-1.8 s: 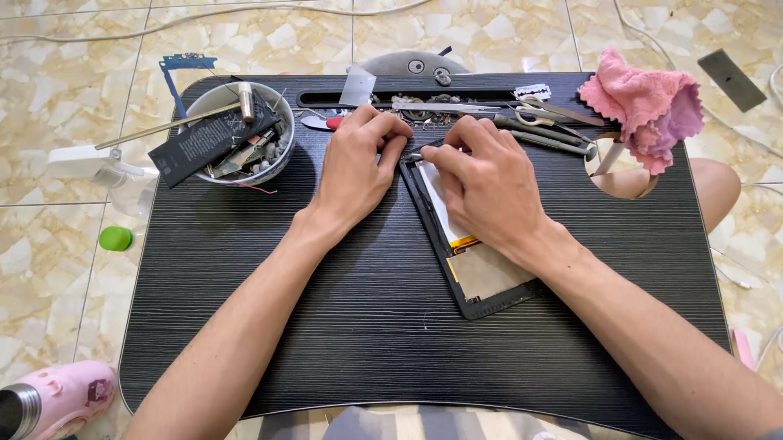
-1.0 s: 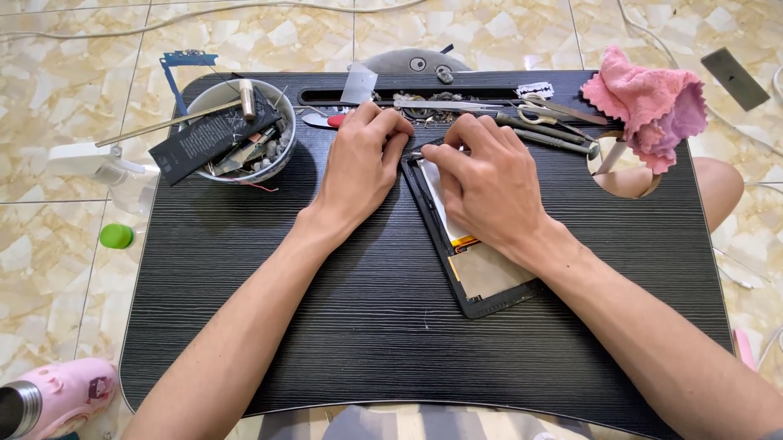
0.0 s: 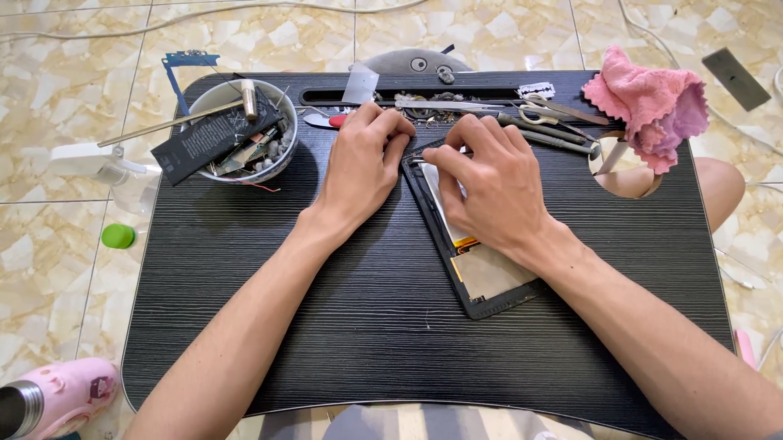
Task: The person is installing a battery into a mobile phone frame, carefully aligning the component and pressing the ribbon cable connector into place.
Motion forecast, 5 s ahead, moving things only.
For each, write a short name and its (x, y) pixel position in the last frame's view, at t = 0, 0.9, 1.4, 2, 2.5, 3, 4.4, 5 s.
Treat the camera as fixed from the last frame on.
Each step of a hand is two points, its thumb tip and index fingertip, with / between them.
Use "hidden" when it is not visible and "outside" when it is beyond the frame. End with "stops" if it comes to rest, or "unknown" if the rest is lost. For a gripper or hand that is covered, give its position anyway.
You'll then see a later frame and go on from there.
right hand: (445, 156)/(429, 164) (451, 142)/(427, 150) (447, 152)/(424, 163) (453, 144)/(425, 148) (447, 150)/(429, 156) stops

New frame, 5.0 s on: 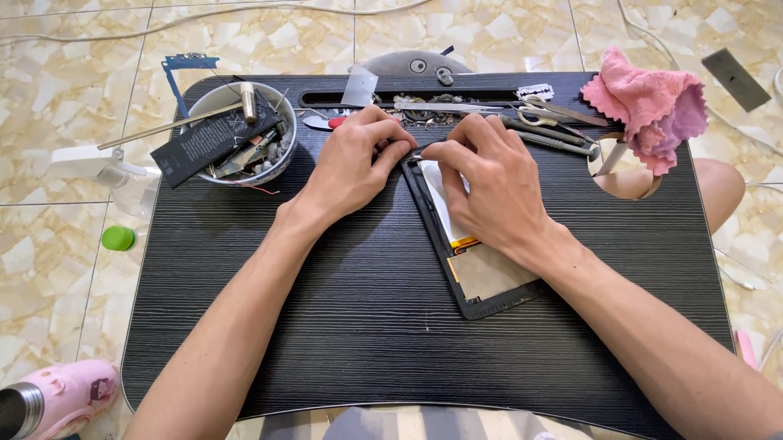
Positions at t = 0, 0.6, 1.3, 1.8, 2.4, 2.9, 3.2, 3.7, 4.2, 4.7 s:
left hand: (410, 147)/(412, 147) (410, 147)/(412, 147) (410, 146)/(412, 146) (411, 146)/(413, 145) (410, 145)/(412, 146) (409, 145)/(413, 144) (410, 147)/(417, 128) (406, 129)/(406, 122) (410, 130)/(406, 129) (399, 118)/(392, 119)
right hand: (444, 155)/(426, 159) (443, 158)/(425, 159) (444, 156)/(423, 160) (442, 157)/(420, 159) (442, 157)/(422, 157) (453, 154)/(426, 159) (460, 142)/(430, 133) (457, 142)/(436, 129) (450, 142)/(433, 131) (448, 153)/(432, 153)

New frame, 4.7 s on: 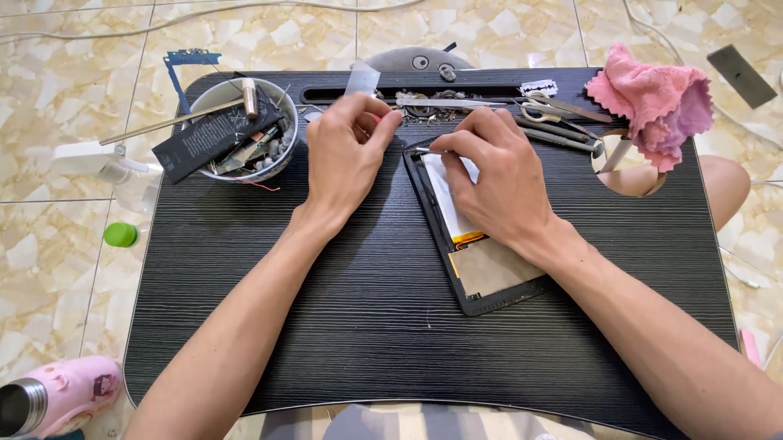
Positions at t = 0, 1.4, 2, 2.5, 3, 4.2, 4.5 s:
left hand: (400, 116)/(393, 117) (434, 167)/(412, 142) (433, 167)/(414, 141) stops
right hand: (450, 151)/(434, 150) (460, 148)/(448, 141) (460, 141)/(445, 136) (456, 141)/(440, 140) stops

